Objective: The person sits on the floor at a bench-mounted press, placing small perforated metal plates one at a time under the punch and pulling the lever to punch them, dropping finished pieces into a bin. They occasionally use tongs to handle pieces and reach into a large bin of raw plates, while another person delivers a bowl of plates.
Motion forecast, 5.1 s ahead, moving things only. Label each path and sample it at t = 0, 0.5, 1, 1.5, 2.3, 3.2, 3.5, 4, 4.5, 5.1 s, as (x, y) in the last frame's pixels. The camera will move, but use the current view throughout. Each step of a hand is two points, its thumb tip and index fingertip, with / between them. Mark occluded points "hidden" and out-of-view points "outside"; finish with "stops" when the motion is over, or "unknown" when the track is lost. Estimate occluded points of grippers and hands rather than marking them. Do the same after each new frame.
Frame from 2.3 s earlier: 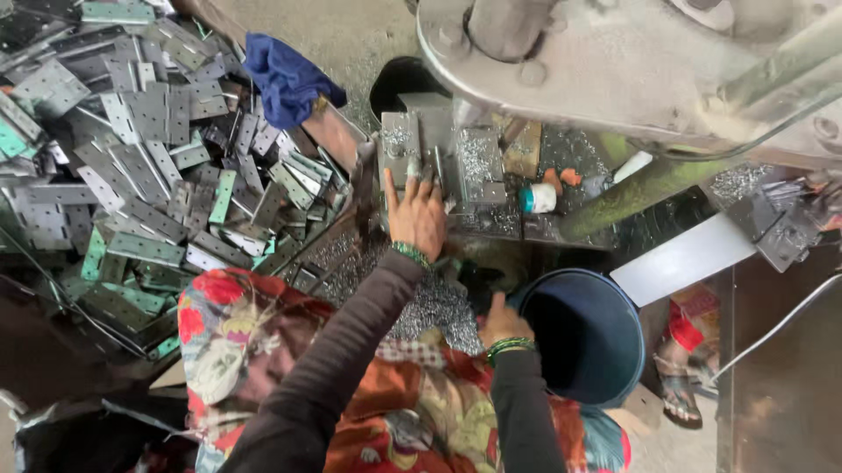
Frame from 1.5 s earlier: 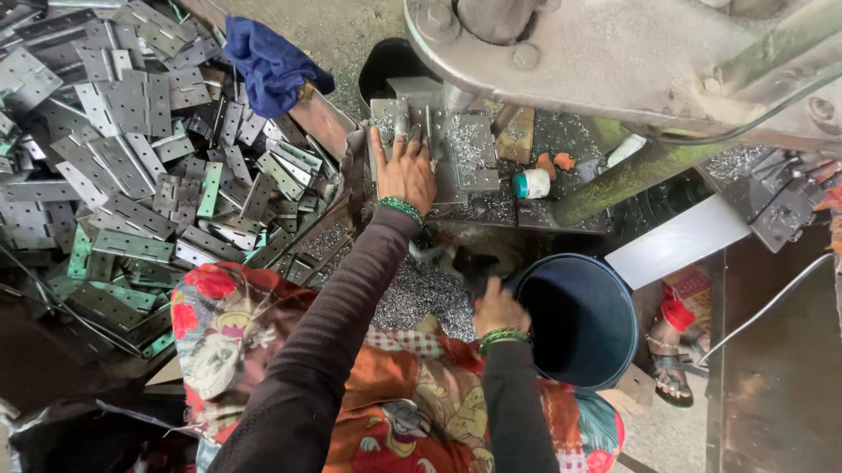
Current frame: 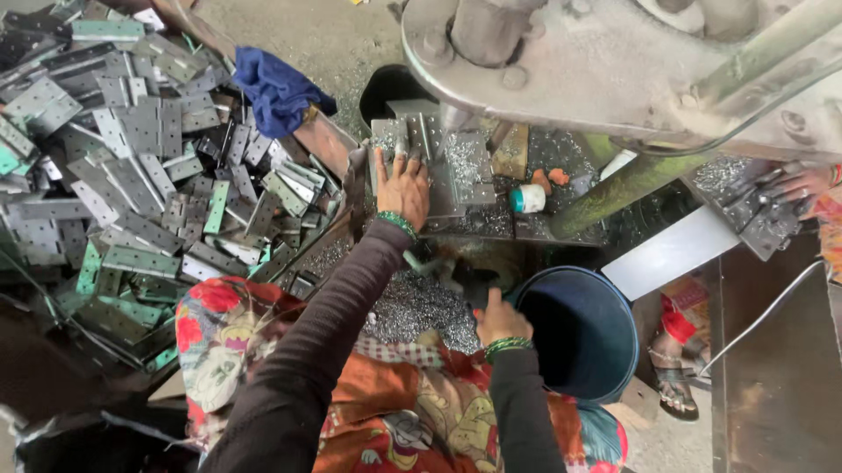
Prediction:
perforated metal hinge plate: (425, 142) (426, 141) (422, 145) (424, 141) (401, 131) hidden hidden hidden hidden hidden
perforated metal hinge plate: hidden hidden hidden hidden hidden hidden hidden (267, 226) (378, 185) (431, 188)
left hand: (424, 180)/(422, 162) (414, 187)/(416, 168) (412, 189)/(419, 167) (419, 171)/(422, 161) (416, 175)/(418, 141) (274, 209)/(258, 198) (277, 218)/(254, 206) (264, 211)/(251, 209) (376, 200)/(357, 181) (435, 217)/(422, 187)

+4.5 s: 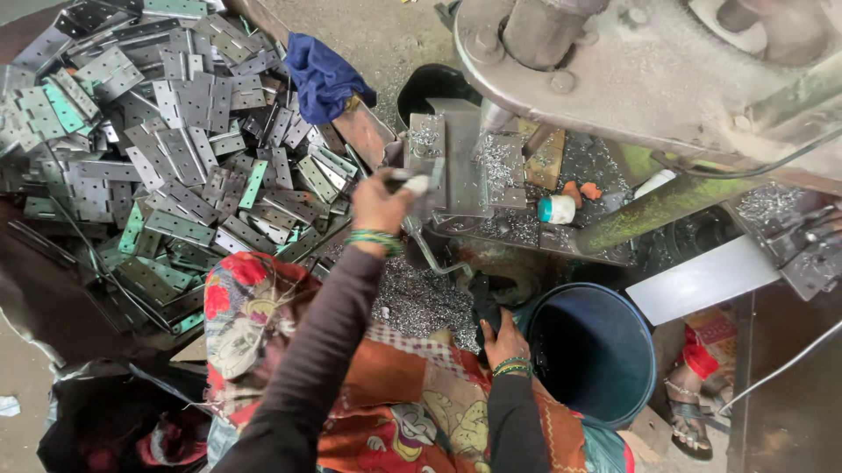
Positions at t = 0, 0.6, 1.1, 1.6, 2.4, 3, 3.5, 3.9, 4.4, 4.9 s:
black-wrapped lever handle: (480, 293) (485, 288) (486, 295) (488, 290) (498, 282) (493, 282) (491, 275) (482, 281) (477, 284) (493, 274)
perforated metal hinge plate: (410, 181) (463, 189) (465, 179) (467, 164) (466, 146) (464, 141) (463, 143) (469, 222) (461, 178) (462, 177)
left hand: (407, 196)/(390, 175) (464, 218)/(454, 187) (463, 219)/(454, 184) (462, 194)/(458, 171) (457, 176)/(459, 157) (451, 166)/(458, 145) (455, 173)/(456, 144) (446, 222)/(463, 214) (473, 216)/(466, 187) (458, 209)/(453, 188)
right hand: (484, 323)/(501, 308) (488, 319)/(508, 308) (490, 340)/(509, 312) (490, 323)/(509, 308) (507, 320)/(524, 308) (502, 323)/(518, 309) (500, 310)/(517, 293) (488, 311)/(505, 294) (485, 314)/(502, 300) (502, 309)/(521, 298)

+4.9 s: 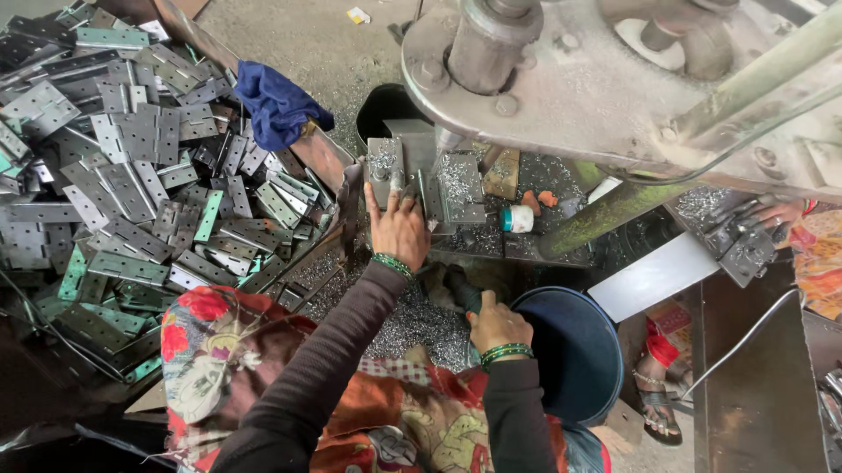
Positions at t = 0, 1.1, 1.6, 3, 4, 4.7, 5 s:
black-wrapped lever handle: (460, 286) (466, 293) (465, 293) (452, 306) (463, 311) (452, 305) (452, 306)
perforated metal hinge plate: (422, 194) (424, 179) (423, 170) (404, 154) hidden hidden hidden
left hand: (421, 226)/(414, 206) (420, 215)/(415, 193) (420, 218)/(415, 193) (422, 204)/(419, 176) (270, 228)/(275, 221) (398, 211)/(418, 203) (420, 237)/(420, 215)
right hand: (472, 320)/(489, 307) (479, 326)/(494, 311) (477, 328)/(492, 312) (461, 332)/(475, 316) (468, 341)/(482, 322) (458, 336)/(472, 318) (456, 335)/(472, 319)

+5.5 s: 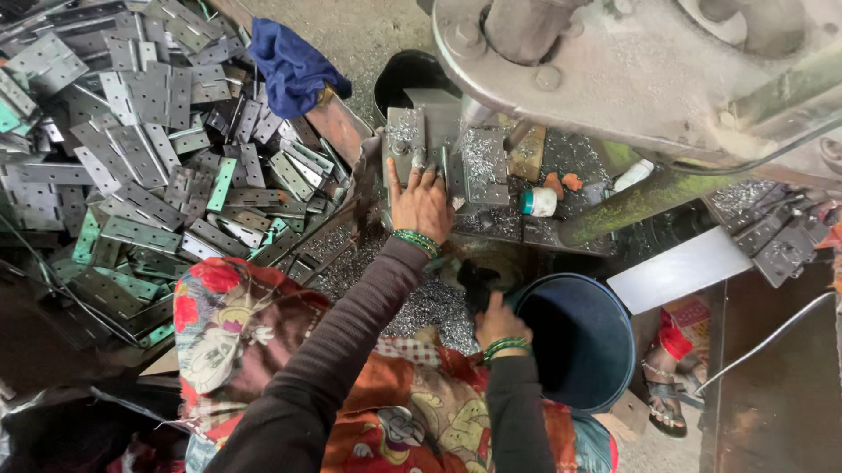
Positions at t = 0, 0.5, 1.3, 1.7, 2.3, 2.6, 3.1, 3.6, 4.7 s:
black-wrapped lever handle: (474, 282) (478, 274) (470, 286) (467, 294) (462, 295) (470, 286) (458, 284) (458, 284) (474, 272)
perforated metal hinge plate: (445, 175) (444, 174) (444, 159) (442, 148) (444, 134) (440, 134) (452, 221) (444, 188) (443, 158)
left hand: (442, 206)/(436, 187) (442, 201)/(436, 181) (444, 190)/(438, 170) (440, 183)/(434, 152) (436, 164)/(437, 132) (439, 172)/(433, 137) (432, 219)/(450, 213) (458, 220)/(460, 194) (437, 183)/(436, 160)
right hand: (478, 311)/(497, 294) (486, 315)/(503, 300) (474, 320)/(490, 305) (476, 320)/(493, 303) (473, 328)/(488, 302) (477, 322)/(495, 303) (460, 310)/(480, 290) (460, 311)/(477, 297) (483, 313)/(500, 299)

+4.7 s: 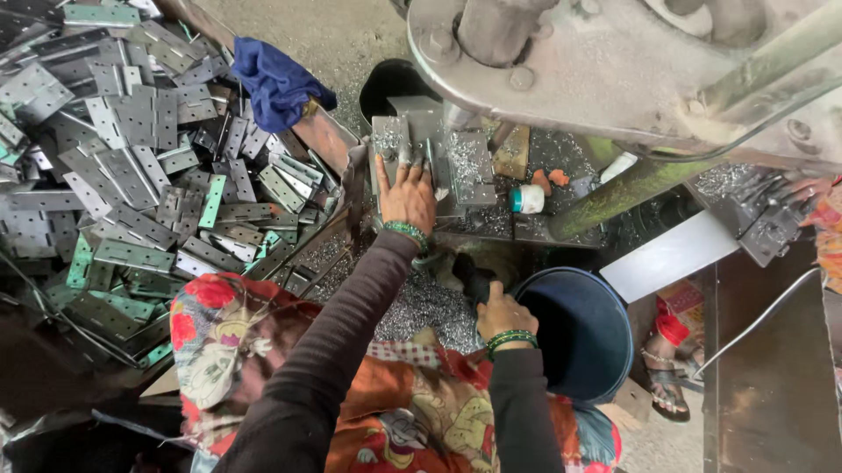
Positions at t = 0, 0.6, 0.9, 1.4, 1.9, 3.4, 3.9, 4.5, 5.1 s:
black-wrapped lever handle: (468, 273) (469, 277) (466, 289) (463, 290) (464, 283) (469, 290) (468, 293) (465, 291) (460, 284)
perforated metal hinge plate: (430, 163) (425, 151) (427, 151) (428, 137) (409, 144) hidden hidden hidden hidden
perforated metal hinge plate: hidden hidden hidden hidden hidden hidden hidden (241, 195) (430, 181)
left hand: (425, 188)/(424, 165) (421, 180)/(419, 169) (423, 188)/(420, 171) (423, 183)/(423, 169) (425, 193)/(425, 162) (261, 221)/(261, 209) (261, 213)/(259, 197) (266, 216)/(271, 209) (408, 213)/(424, 194)

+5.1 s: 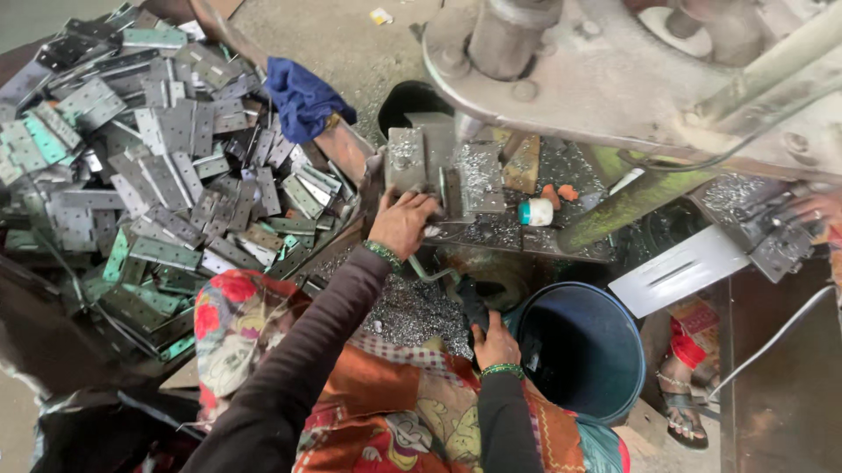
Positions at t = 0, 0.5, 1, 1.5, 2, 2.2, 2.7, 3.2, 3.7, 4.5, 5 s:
black-wrapped lever handle: (471, 298) (479, 285) (482, 288) (479, 300) (477, 302) (484, 286) (482, 293) (475, 304) (473, 293) (474, 286) (472, 303)
perforated metal hinge plate: (443, 194) (444, 194) (445, 193) (444, 190) (445, 177) (443, 169) (442, 160) (442, 153) (450, 223) (438, 197) (442, 190)
left hand: (421, 224)/(437, 207) (450, 226)/(437, 200) (442, 227)/(439, 207) (437, 224)/(435, 201) (438, 205)/(439, 179) (435, 194)/(437, 178) (436, 196)/(436, 175) (438, 183)/(437, 159) (435, 240)/(443, 227) (437, 219)/(430, 192) (435, 216)/(434, 194)
right hand: (476, 327)/(490, 313) (492, 319)/(507, 304) (494, 322)/(510, 307) (485, 324)/(501, 307) (484, 336)/(499, 320) (497, 319)/(513, 306) (492, 327)/(509, 315) (480, 327)/(496, 315) (478, 324)/(495, 309) (482, 318)/(499, 306) (478, 333)/(494, 318)

